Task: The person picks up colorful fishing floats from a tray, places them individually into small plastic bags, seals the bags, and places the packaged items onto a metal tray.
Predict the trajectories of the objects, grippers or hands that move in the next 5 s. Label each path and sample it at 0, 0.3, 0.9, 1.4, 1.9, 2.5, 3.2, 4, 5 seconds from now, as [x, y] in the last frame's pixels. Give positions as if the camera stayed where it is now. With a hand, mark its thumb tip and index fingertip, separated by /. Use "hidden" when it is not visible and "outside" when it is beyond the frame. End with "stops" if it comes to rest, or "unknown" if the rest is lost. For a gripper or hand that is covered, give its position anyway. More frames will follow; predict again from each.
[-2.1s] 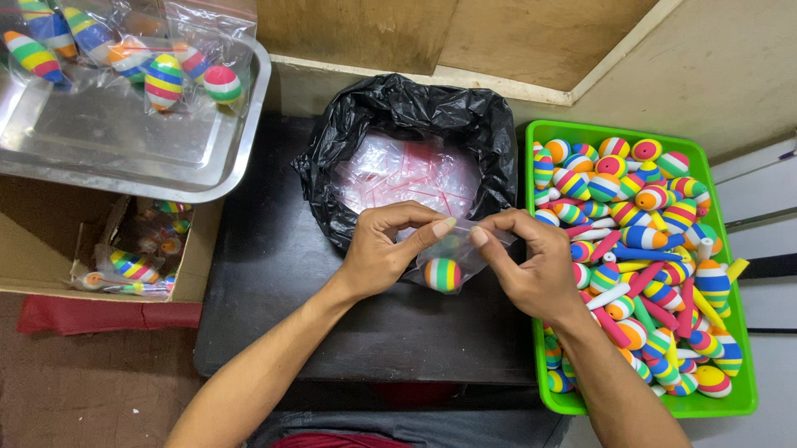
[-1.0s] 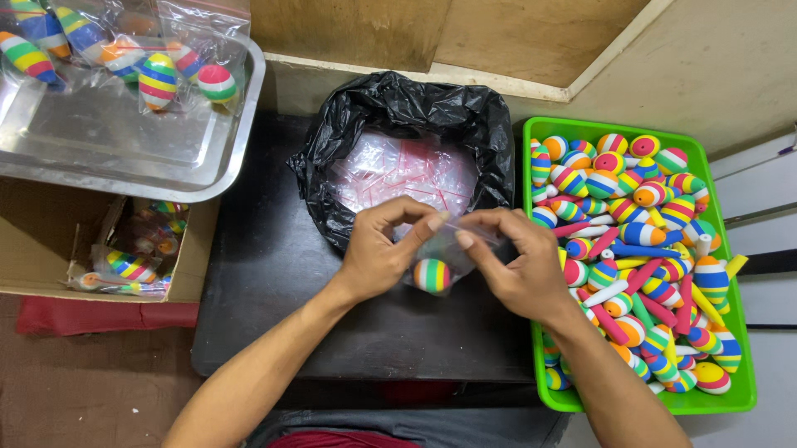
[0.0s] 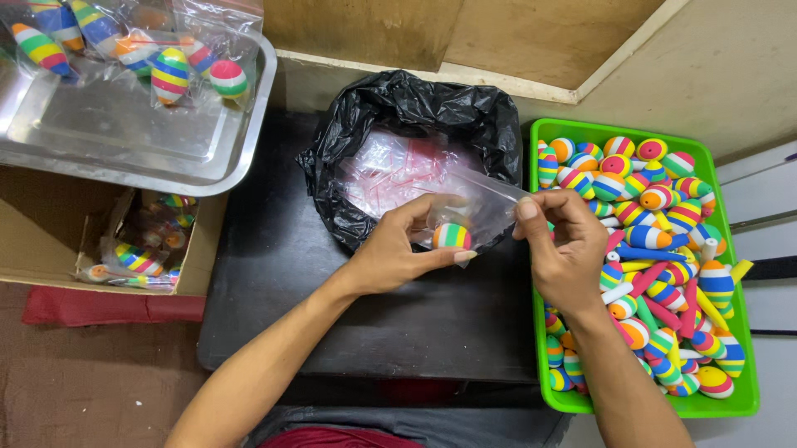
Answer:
clear zip bag with round striped float: [466, 221] [462, 218] [489, 140] [120, 76] [31, 55] [69, 61] [78, 63] stops
left hand: [470, 263]/[465, 206] [470, 260]/[465, 200] [437, 222]/[421, 241] [440, 245]/[428, 257] [459, 240]/[464, 230] [461, 242]/[457, 247] [446, 240]/[433, 251] [449, 231]/[428, 245] [438, 211]/[416, 233]
right hand: [527, 206]/[522, 211] [495, 218]/[490, 211] [525, 138]/[522, 153] [95, 49]/[119, 52] [4, 4]/outside [46, 85]/[26, 72] [127, 116]/[68, 59] [623, 213]/[619, 199] [655, 353]/[656, 343]

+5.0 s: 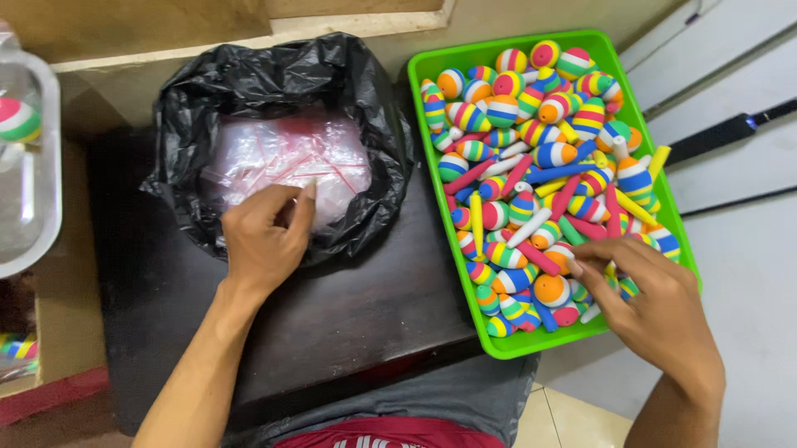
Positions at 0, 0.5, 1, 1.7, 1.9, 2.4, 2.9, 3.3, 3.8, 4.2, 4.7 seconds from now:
small clear zip bag: hidden hidden hidden hidden hidden [300, 145] [264, 106] [307, 170] [326, 214] [336, 206] [324, 209]
left hand: [312, 192]/[300, 222] [213, 164]/[219, 156] [152, 172]/[185, 142] [152, 171]/[184, 142] [154, 172]/[186, 143] [159, 170]/[192, 142] [210, 177]/[219, 141] [295, 194]/[301, 195] [336, 223]/[330, 204] [335, 223]/[339, 218] [331, 218]/[334, 213]
right hand: [576, 272]/[576, 261] [435, 262]/[429, 235] [301, 206]/[285, 153] [296, 179]/[299, 138] [303, 167]/[301, 142] [314, 172]/[312, 164] [299, 147]/[288, 137] [329, 203]/[327, 174] [342, 195]/[342, 196] [368, 172]/[355, 176] [346, 209]/[349, 212]

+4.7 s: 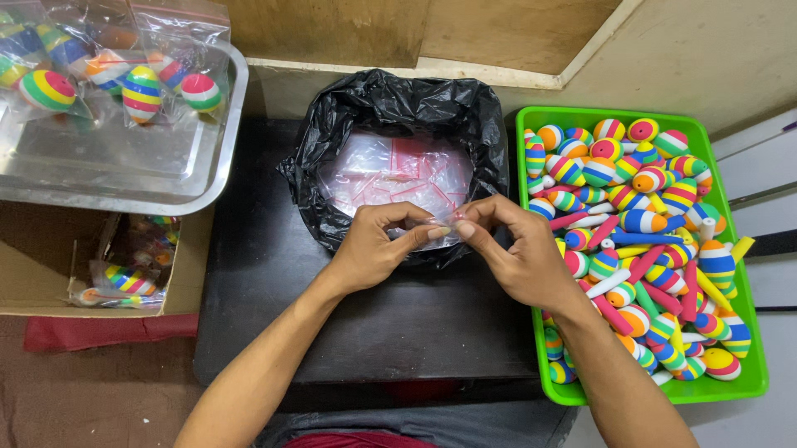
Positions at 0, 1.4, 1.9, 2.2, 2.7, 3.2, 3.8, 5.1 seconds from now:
small clear zip bag: [438, 224] [436, 222] [424, 221] [424, 219] [420, 220] [427, 219] [425, 223] [404, 212]
left hand: [441, 233]/[443, 229] [444, 236]/[445, 206] [440, 235]/[437, 196] [439, 235]/[429, 194] [447, 236]/[428, 194] [449, 237]/[432, 195] [454, 240]/[434, 196] [438, 230]/[426, 185]
right hand: [461, 228]/[461, 231] [444, 240]/[431, 236] [427, 264]/[427, 214] [471, 250]/[457, 219] [635, 325]/[642, 310] [618, 383]/[641, 344] [556, 370]/[560, 330] [435, 211]/[449, 182]

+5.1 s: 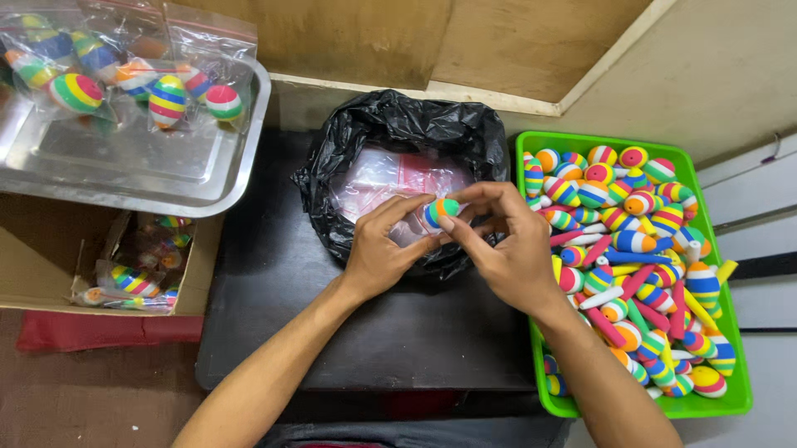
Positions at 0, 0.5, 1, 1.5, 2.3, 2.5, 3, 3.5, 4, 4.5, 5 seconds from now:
small clear zip bag: [415, 224] [419, 233] [433, 231] [432, 227] [434, 228] [435, 229] [440, 238] [438, 237] [436, 235] [442, 225] [440, 219]
small striped float with orange and green end: [440, 213] [415, 237] [433, 231] [426, 230] [433, 239] [434, 240] [441, 248] [438, 246] [435, 244] [442, 229] [439, 225]
left hand: [446, 242]/[437, 200] [445, 244]/[439, 206] [444, 242]/[442, 211] [446, 243]/[442, 213] [432, 225]/[430, 217] [431, 226]/[431, 221] [439, 231]/[446, 229] [432, 222]/[437, 226] [429, 219]/[434, 220] [448, 244]/[442, 211] [447, 243]/[436, 209]
right hand: [446, 224]/[460, 198] [421, 248]/[422, 231] [458, 232]/[449, 224] [456, 231]/[451, 223] [457, 232]/[465, 211] [457, 232]/[466, 210] [446, 237]/[445, 235] [452, 235]/[456, 237] [457, 230]/[454, 235] [467, 223]/[467, 220] [465, 222]/[465, 217]

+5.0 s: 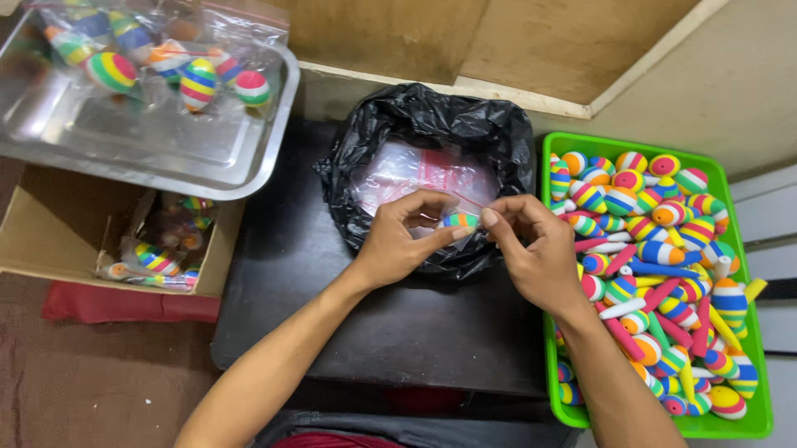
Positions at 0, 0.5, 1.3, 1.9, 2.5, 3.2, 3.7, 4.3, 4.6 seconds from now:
small clear zip bag: [462, 215] [486, 175] [47, 70] [51, 69] [61, 33] [72, 64] stops
small striped float with orange and green end: [461, 221] [476, 188] [44, 85] [48, 87] [65, 58] [72, 79] stops
left hand: [468, 240]/[459, 205] [445, 223]/[443, 222] [474, 247]/[469, 203] [479, 258]/[478, 217] [449, 254]/[457, 254] [457, 235]/[447, 240] [405, 182]/[416, 179] [450, 234]/[443, 203] [433, 203]/[436, 194]
right hand: [488, 220]/[487, 215] [511, 186]/[513, 177] [41, 55]/[47, 63] [54, 86]/[30, 42] [75, 90]/[37, 80] [178, 125]/[139, 92] [462, 231]/[451, 214] [467, 224]/[460, 195] [461, 217]/[464, 191]

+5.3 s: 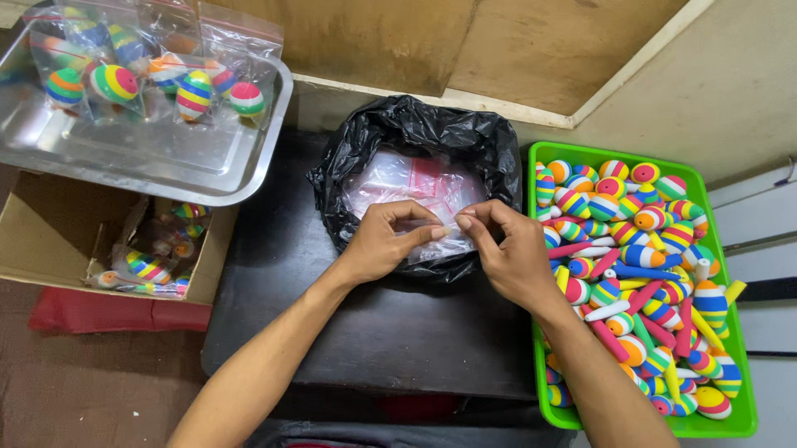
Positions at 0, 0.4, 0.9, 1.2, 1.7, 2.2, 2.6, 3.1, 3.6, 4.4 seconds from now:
small clear zip bag: [446, 230] [448, 225] [447, 227] [446, 230] [430, 231] [432, 230] [433, 231] [440, 225] [435, 223] [412, 236]
left hand: [445, 236]/[445, 227] [438, 223]/[441, 225] [437, 217]/[441, 222] [443, 224]/[446, 219] [454, 260]/[451, 209] [455, 246]/[449, 198] [456, 243]/[453, 200] [458, 242]/[451, 200] [445, 240]/[444, 208] [420, 206]/[449, 220]
right hand: [461, 220]/[460, 225] [465, 216]/[460, 227] [489, 206]/[482, 200] [456, 234]/[455, 239] [450, 244]/[440, 234] [442, 255]/[440, 213] [444, 256]/[443, 216] [565, 195]/[568, 173] [655, 220]/[677, 210] [651, 223]/[656, 215]

